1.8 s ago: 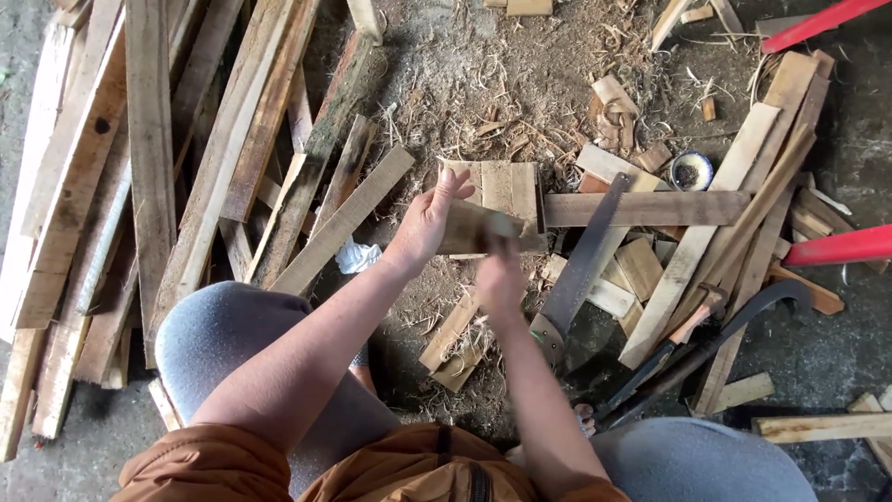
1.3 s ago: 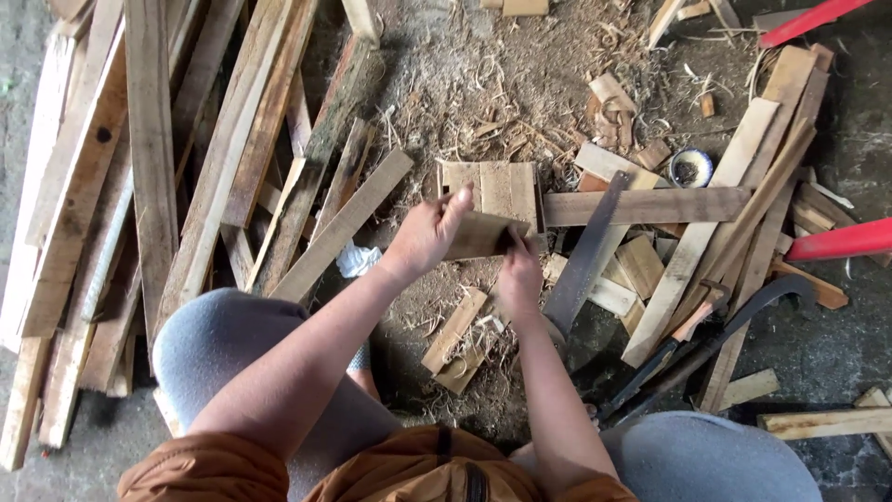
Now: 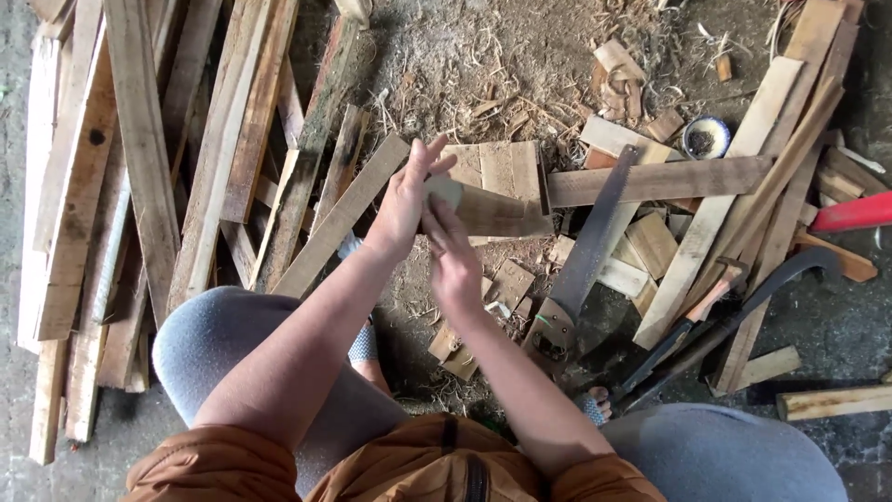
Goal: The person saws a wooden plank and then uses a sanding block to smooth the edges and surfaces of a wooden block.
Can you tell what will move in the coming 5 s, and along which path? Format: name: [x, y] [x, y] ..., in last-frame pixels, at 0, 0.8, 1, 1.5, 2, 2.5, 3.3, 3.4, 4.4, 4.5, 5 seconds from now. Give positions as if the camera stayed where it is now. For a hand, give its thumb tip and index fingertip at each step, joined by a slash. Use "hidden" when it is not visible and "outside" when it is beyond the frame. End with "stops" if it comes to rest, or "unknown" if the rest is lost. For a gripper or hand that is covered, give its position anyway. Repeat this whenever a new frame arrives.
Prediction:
short wooden plank: [478, 211] [461, 204] [457, 206] [453, 205] [455, 203] [452, 202] [452, 208] [452, 205] [462, 204] stops
reddish-brown sandpaper piece: [443, 195] [475, 206] [473, 206] [521, 225] [482, 211] [478, 211] [467, 217] [494, 216] [531, 221] [515, 225] [501, 228]
left hand: [415, 141]/[445, 139] [401, 132]/[428, 129] [400, 132]/[424, 130] [415, 135]/[440, 136] [421, 137]/[444, 135] [418, 136]/[446, 135] stops
right hand: [440, 240]/[423, 211] [470, 243]/[467, 224] [475, 255]/[462, 223] [521, 225]/[530, 218] [479, 238]/[478, 218] [468, 239]/[471, 212] [472, 233]/[454, 199] [494, 234]/[480, 200] [521, 228]/[520, 223] [509, 240]/[506, 240] [487, 242]/[481, 230]

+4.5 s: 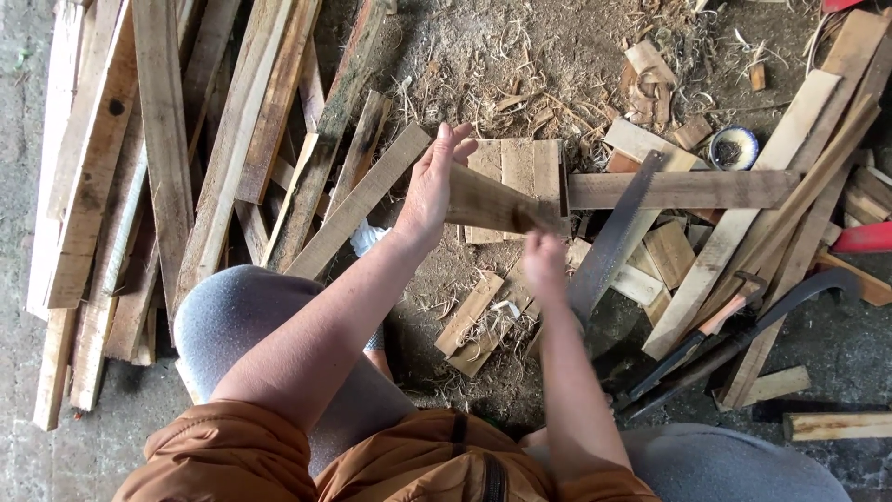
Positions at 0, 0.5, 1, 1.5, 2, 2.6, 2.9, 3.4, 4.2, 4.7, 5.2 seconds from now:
short wooden plank: [488, 201] [488, 199] [489, 200] [485, 202] [485, 200] [492, 198] [491, 200] [487, 200] [496, 210] [507, 251] [545, 272]
reddish-brown sandpaper piece: [534, 223] [521, 226] [555, 224] [550, 236] [526, 222] [561, 223] [534, 220] [529, 220] [500, 265] [544, 256] [591, 250]
left hand: [441, 125]/[469, 126] [443, 125]/[470, 127] [437, 122]/[466, 124] [440, 124]/[469, 125] [434, 125]/[463, 127] [445, 120]/[474, 122] [442, 122]/[474, 120] [439, 128]/[470, 126] [455, 140]/[463, 123] [495, 228]/[504, 190] [477, 270]/[497, 210]
right hand: [527, 238]/[523, 237] [505, 239]/[500, 227] [548, 245]/[554, 243] [545, 227]/[556, 221] [514, 242]/[512, 227] [568, 247]/[568, 247] [528, 236]/[525, 244] [512, 231]/[508, 214] [506, 281]/[491, 261] [550, 275]/[549, 252] [599, 269]/[556, 261]

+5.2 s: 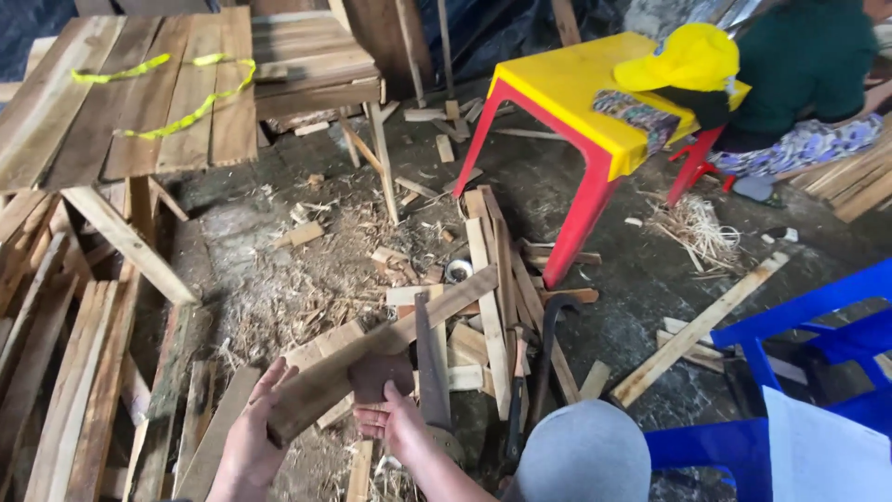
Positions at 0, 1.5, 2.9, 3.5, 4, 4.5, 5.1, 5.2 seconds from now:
short wooden plank: [332, 382] [387, 344] [318, 374] [315, 371] [312, 366] [302, 369] stops
reddish-brown sandpaper piece: [379, 378] [419, 313] [361, 378] [327, 348] [321, 377] [320, 383] [349, 381] [360, 383]
left hand: [281, 396]/[287, 364] [374, 387]/[381, 341] [280, 336]/[309, 351] [315, 344]/[322, 374] [273, 332]/[295, 329] [245, 331]/[277, 326] [253, 328]/[283, 321] [253, 330]/[283, 322]
right hand: [390, 385]/[363, 400] [426, 322]/[418, 320] [361, 389]/[356, 381] [335, 375]/[322, 346] [334, 396]/[318, 376] [333, 400]/[314, 382] [356, 397]/[343, 377] [364, 400]/[359, 383]

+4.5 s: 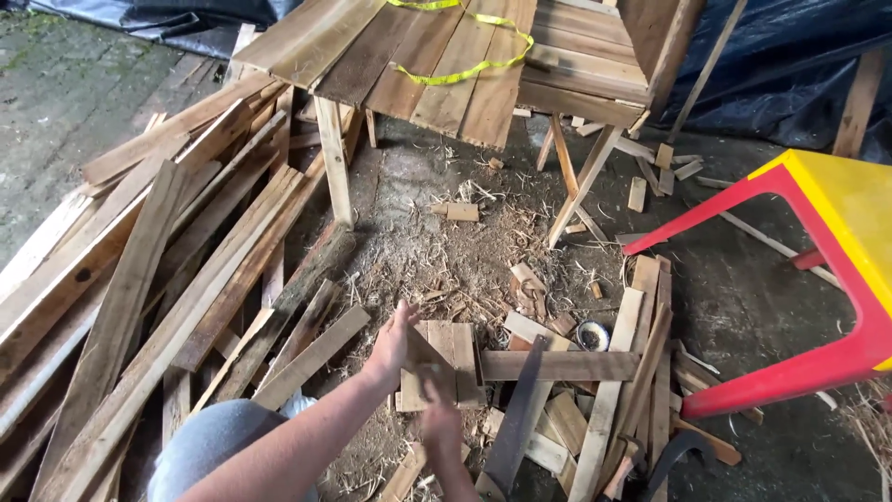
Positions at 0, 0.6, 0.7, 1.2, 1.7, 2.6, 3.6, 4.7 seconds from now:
short wooden plank: [426, 363] [431, 362] [430, 360] [435, 364] [436, 365] [438, 376] [424, 368] [424, 368]
reddish-brown sandpaper piece: [428, 379] [447, 387] [454, 393] [469, 394] [445, 382] [430, 382] [403, 396] [466, 394]
left hand: [400, 301]/[421, 305] [408, 303]/[429, 304] [407, 303]/[428, 305] [411, 307]/[430, 308] [429, 312]/[440, 313] [420, 334]/[445, 323] [385, 312]/[401, 301] [397, 316]/[404, 310]
right hand: [431, 402]/[424, 376] [446, 406]/[445, 380] [451, 412]/[453, 392] [461, 411]/[456, 415] [444, 402]/[443, 385] [423, 406]/[425, 376] [415, 407]/[408, 389] [454, 425]/[450, 430]

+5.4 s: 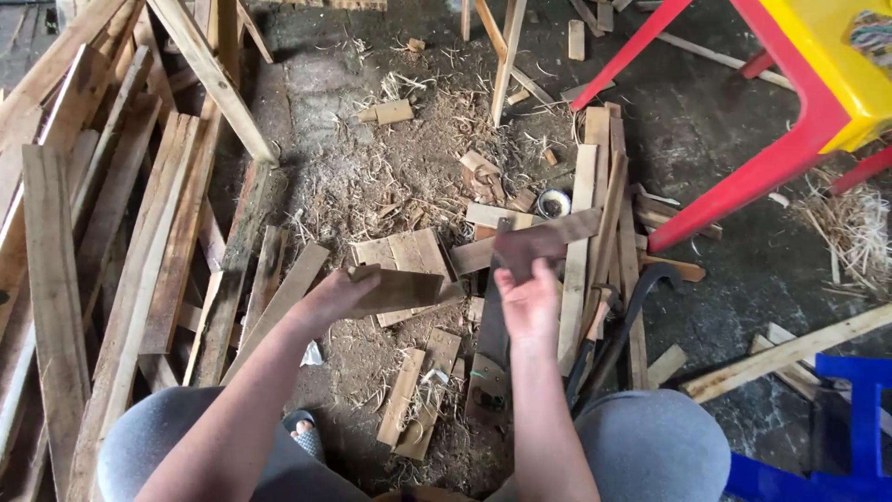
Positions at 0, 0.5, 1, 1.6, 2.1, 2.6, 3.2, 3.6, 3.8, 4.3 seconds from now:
short wooden plank: [394, 291] [395, 288] [408, 297] [426, 292] [415, 303] [376, 303] [375, 301] [363, 297] [373, 300] [378, 305]
reddish-brown sandpaper piece: [527, 252] [542, 263] [434, 289] [391, 300] [406, 302] [451, 296] [439, 299] [377, 304] [356, 303] [357, 315]
left hand: [352, 285]/[365, 278] [361, 270]/[363, 271] [359, 291]/[361, 291] [376, 329]/[387, 301] [374, 337]/[384, 289] [348, 327]/[353, 279] [330, 260]/[353, 273] [312, 259]/[339, 250] [325, 265]/[344, 253] [326, 267]/[337, 254]
right hand: [536, 253]/[534, 252] [546, 261]/[560, 250] [424, 311]/[427, 299] [402, 316]/[380, 303] [409, 317]/[397, 294] [457, 319]/[452, 296] [436, 328]/[433, 318] [384, 344]/[377, 330] [375, 336]/[360, 312] [375, 345]/[357, 332]

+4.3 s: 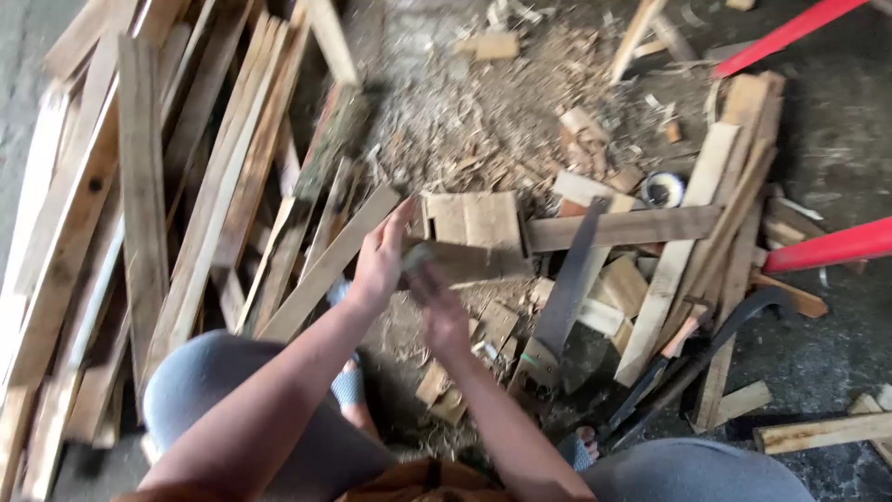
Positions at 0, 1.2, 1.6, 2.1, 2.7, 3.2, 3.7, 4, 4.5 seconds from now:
short wooden plank: [443, 264] [433, 259] [432, 257] [436, 257] [447, 248] [461, 247] [451, 239] [456, 243] [452, 246]
reddish-brown sandpaper piece: [420, 265] [438, 254] [415, 261] [447, 281] [494, 295] [539, 282] [569, 288] [572, 286] [691, 305]
left hand: [395, 214]/[408, 200] [398, 212]/[407, 193] [397, 208]/[406, 189] [394, 200]/[405, 185] [439, 212]/[442, 173] [452, 226]/[472, 186] [439, 200]/[447, 169] [455, 215]/[456, 181] [447, 217]/[448, 187]
right hand: [433, 299]/[417, 283] [442, 257]/[442, 236] [433, 270]/[425, 238] [448, 305]/[454, 266] [493, 312]/[506, 297] [539, 305]/[542, 314] [573, 304]/[572, 308] [562, 296]/[577, 298] [680, 317]/[708, 316]

